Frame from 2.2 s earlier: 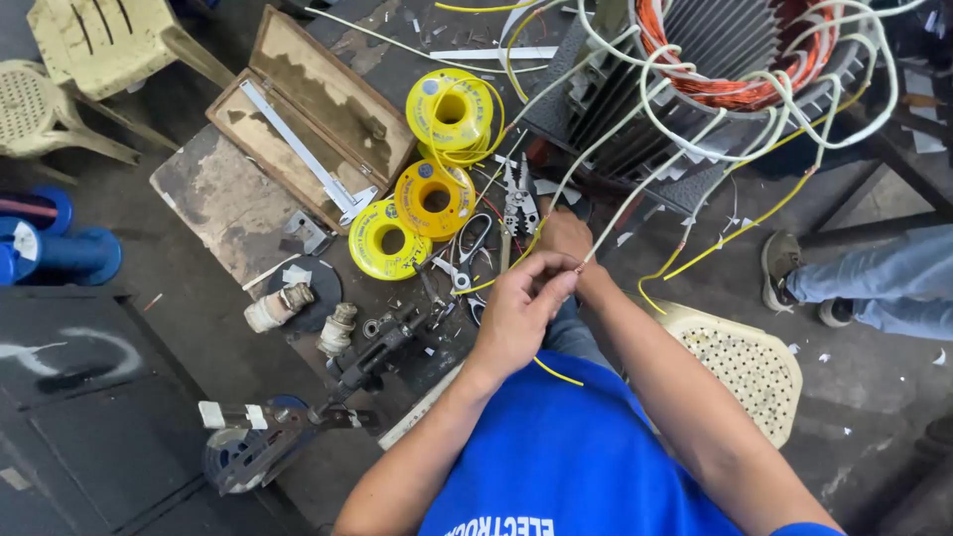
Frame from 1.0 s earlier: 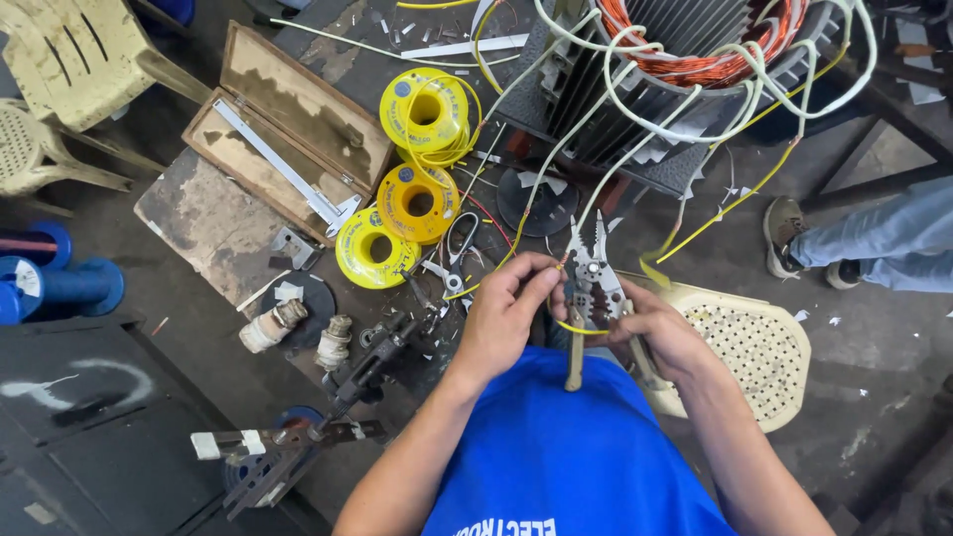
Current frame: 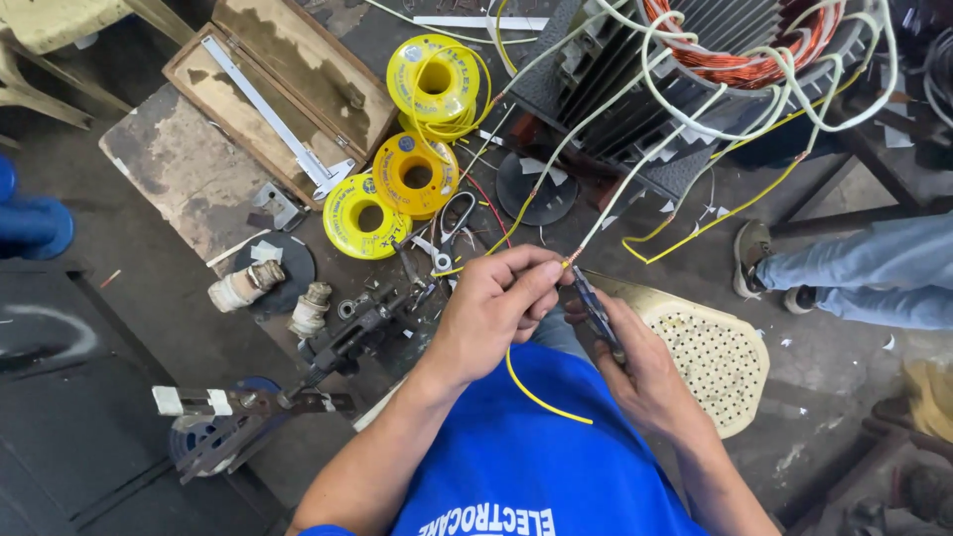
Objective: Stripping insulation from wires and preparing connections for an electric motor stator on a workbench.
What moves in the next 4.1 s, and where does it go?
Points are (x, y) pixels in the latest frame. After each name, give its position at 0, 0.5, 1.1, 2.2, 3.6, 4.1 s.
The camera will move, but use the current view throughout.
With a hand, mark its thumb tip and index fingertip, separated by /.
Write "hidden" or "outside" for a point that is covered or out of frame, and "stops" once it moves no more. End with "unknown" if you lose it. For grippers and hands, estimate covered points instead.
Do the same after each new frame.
wire stripper pliers: (596, 313) (593, 310) (589, 302) (590, 305) (614, 297) (609, 291)
left hand: (554, 268)/(571, 274) (555, 265)/(570, 278) (554, 262)/(565, 275) (562, 266)/(576, 280) (561, 251)/(571, 248) (566, 253)/(564, 247)
right hand: (594, 342)/(585, 284) (583, 333)/(578, 285) (572, 318)/(570, 292) (579, 324)/(578, 298) (600, 321)/(592, 309) (602, 314)/(590, 306)

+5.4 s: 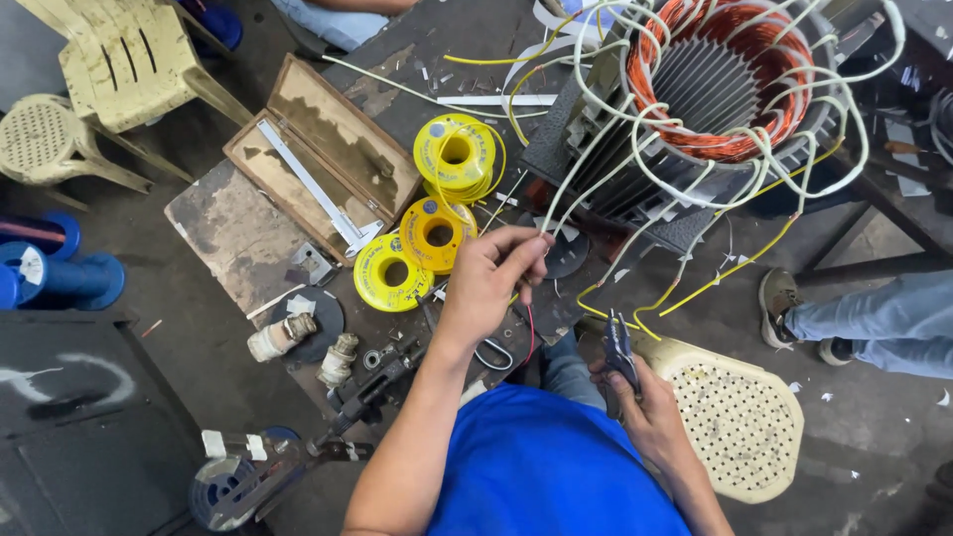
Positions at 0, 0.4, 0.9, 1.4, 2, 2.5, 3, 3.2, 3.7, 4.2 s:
wire stripper pliers: (619, 354) (614, 354) (616, 351) (623, 343) (600, 332) (602, 329) stops
yellow lead wire with white sleeve: (551, 238) (554, 255) (598, 293) stops
yellow lead wire with white sleeve: (539, 235) (556, 258) (580, 282) (568, 291) (577, 297) stops
left hand: (543, 243)/(556, 243) (550, 268)/(574, 253) (572, 292)/(593, 277) (567, 302)/(566, 295) (569, 301)/(580, 299) stops
right hand: (611, 372)/(597, 365) (608, 374)/(593, 368) (611, 380)/(600, 363) (607, 370)/(603, 339) (588, 352)/(588, 325) (591, 350)/(591, 320) (587, 347)/(590, 312) (586, 350)/(590, 319) stops

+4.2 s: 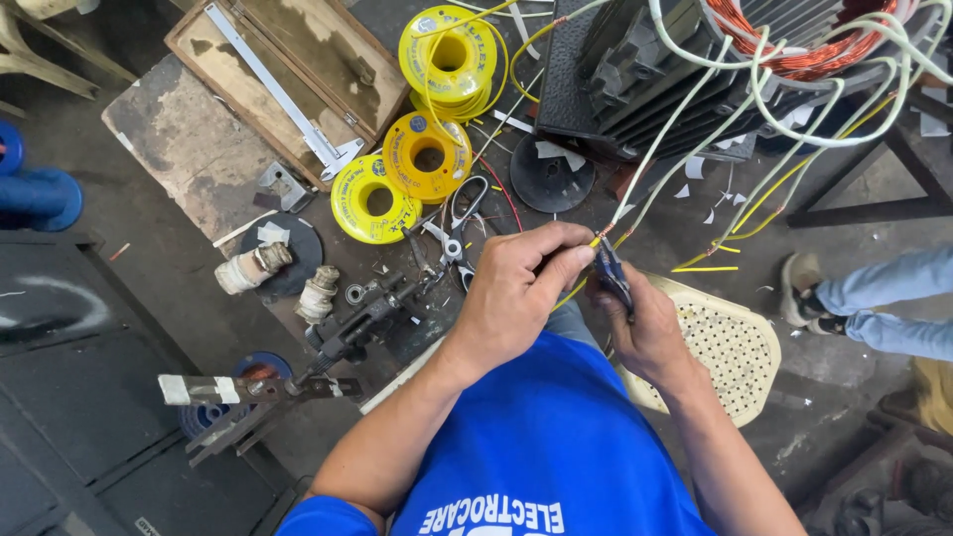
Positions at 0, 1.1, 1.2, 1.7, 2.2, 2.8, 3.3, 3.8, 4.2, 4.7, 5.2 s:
wire stripper pliers: (612, 274) (626, 260) (612, 267) (714, 316) (708, 330) (691, 299) (672, 273) (661, 241) (650, 232) stops
motor stator with copper windings: (737, 60) (737, 60) (737, 60) (794, 2) (782, 31) stops
yellow lead wire with white sleeve: (622, 238) (622, 238) (622, 238) (622, 238) (669, 173) (705, 206) (696, 199) (687, 178) (678, 172) (678, 172) (683, 178)
yellow lead wire with white sleeve: (597, 241) (621, 80) stops
left hand: (589, 238)/(602, 245) (616, 154)/(588, 90) (644, 131)/(610, 37) (736, 221)/(711, 110) (637, 183)/(650, 167) (655, 242)/(677, 212) (646, 223)/(660, 199) (647, 192)/(661, 185) (641, 188)/(659, 188) (643, 188)/(662, 187) (653, 195)/(664, 190)
right hand: (593, 293)/(598, 262) (619, 277)/(620, 251) (606, 288)/(604, 262) (704, 333)/(692, 299) (680, 359)/(679, 312) (667, 318)/(658, 295) (648, 293)/(649, 263) (641, 257)/(648, 229) (630, 244)/(641, 217) (626, 244)/(639, 211) (630, 246)/(639, 219)

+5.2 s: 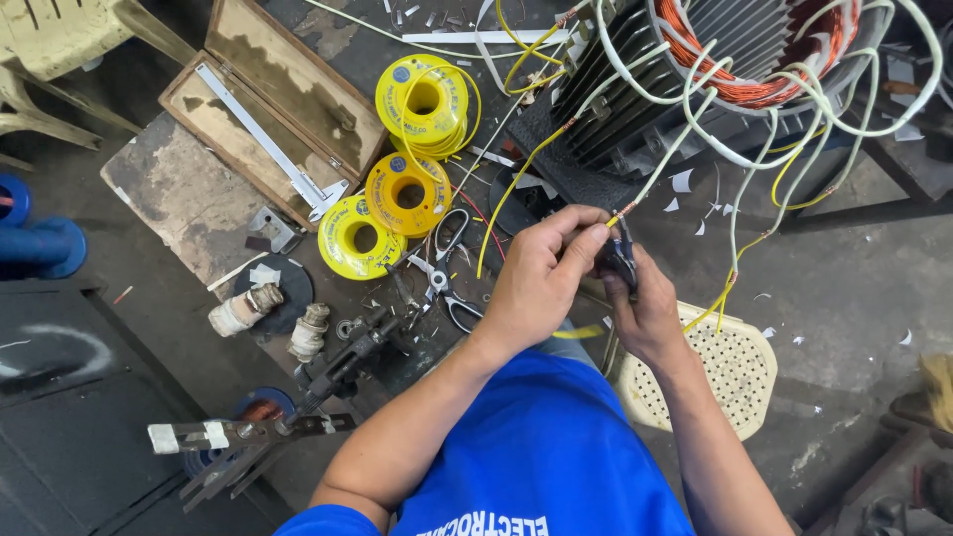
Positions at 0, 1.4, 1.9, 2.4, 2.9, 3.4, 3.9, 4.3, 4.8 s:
wire stripper pliers: (619, 259) (665, 279) (632, 258) (628, 245) (630, 239) (635, 233) (629, 272) (695, 328) (694, 334)
motor stator with copper windings: (715, 71) (715, 71) (715, 71) (715, 71) (715, 71) (715, 71) (731, 39) (739, 22) (742, 19)
yellow lead wire with white sleeve: (615, 220) (653, 213) stops
yellow lead wire with white sleeve: (567, 125) (656, 206) (627, 190) (624, 185) (619, 183) (618, 186) (811, 230) stops
left hand: (607, 228)/(619, 222) (654, 213)/(649, 209) (620, 204)/(626, 202) (616, 193)/(626, 197) (611, 189)/(623, 189) (613, 192)/(620, 192) (624, 103)/(609, 51) (672, 153)/(618, 71) (685, 227)/(688, 189)
right hand: (600, 272)/(607, 246) (642, 295)/(640, 274) (625, 281)/(621, 252) (616, 268)/(616, 235) (620, 263)/(619, 233) (631, 256)/(631, 224) (619, 297)/(614, 285) (689, 343)/(667, 323) (685, 348)/(665, 322)

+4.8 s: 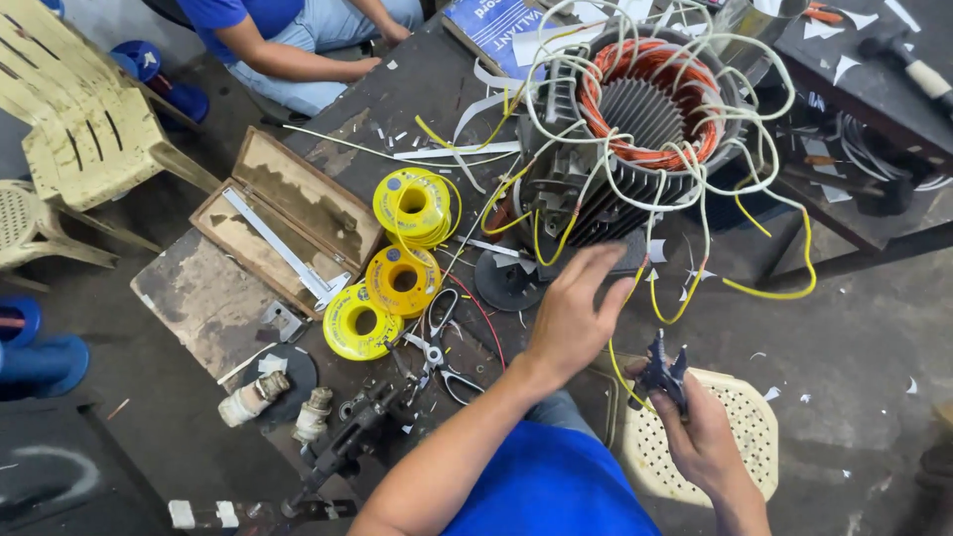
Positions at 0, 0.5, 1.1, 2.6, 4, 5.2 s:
wire stripper pliers: (663, 377) (826, 395) (608, 273) (617, 261) stops
yellow lead wire with white sleeve: (572, 223) (606, 230) (587, 223) stops
left hand: (628, 281)/(626, 252) (601, 238)/(614, 220) (577, 227)/(590, 226) stops
right hand: (657, 390)/(637, 369) (802, 407)/(817, 369) (609, 293)/(599, 264) (612, 283)/(607, 261) (610, 276)/(608, 240) (606, 286)/(606, 249)

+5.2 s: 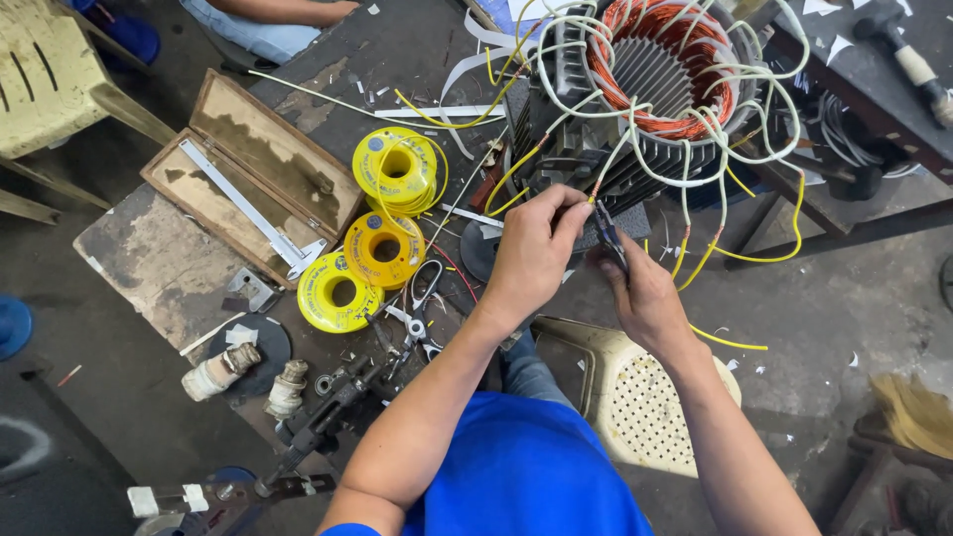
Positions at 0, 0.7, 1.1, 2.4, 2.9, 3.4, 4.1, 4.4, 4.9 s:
wire stripper pliers: (609, 238) (610, 236) (596, 279) (650, 290) (608, 236) (581, 228) (578, 215) (580, 215) (592, 221)
yellow lead wire with white sleeve: (591, 199) (589, 200) (596, 202) (588, 189) (586, 185) (580, 176) (573, 169) (576, 170) (595, 174)
left hand: (584, 202)/(592, 207) (583, 201)/(588, 204) (540, 138)/(541, 128) (590, 197)/(595, 178) (584, 191)/(590, 180) (572, 182)/(579, 181) (566, 178)/(575, 177) (568, 178)/(575, 148) (582, 179)/(610, 157)
right hand: (600, 264)/(602, 226) (605, 258)/(607, 222) (592, 298)/(584, 271) (633, 305)/(622, 290) (606, 263)/(601, 247) (565, 240)/(560, 230) (568, 237)/(564, 220) (571, 236)/(570, 213) (581, 238)/(582, 218)

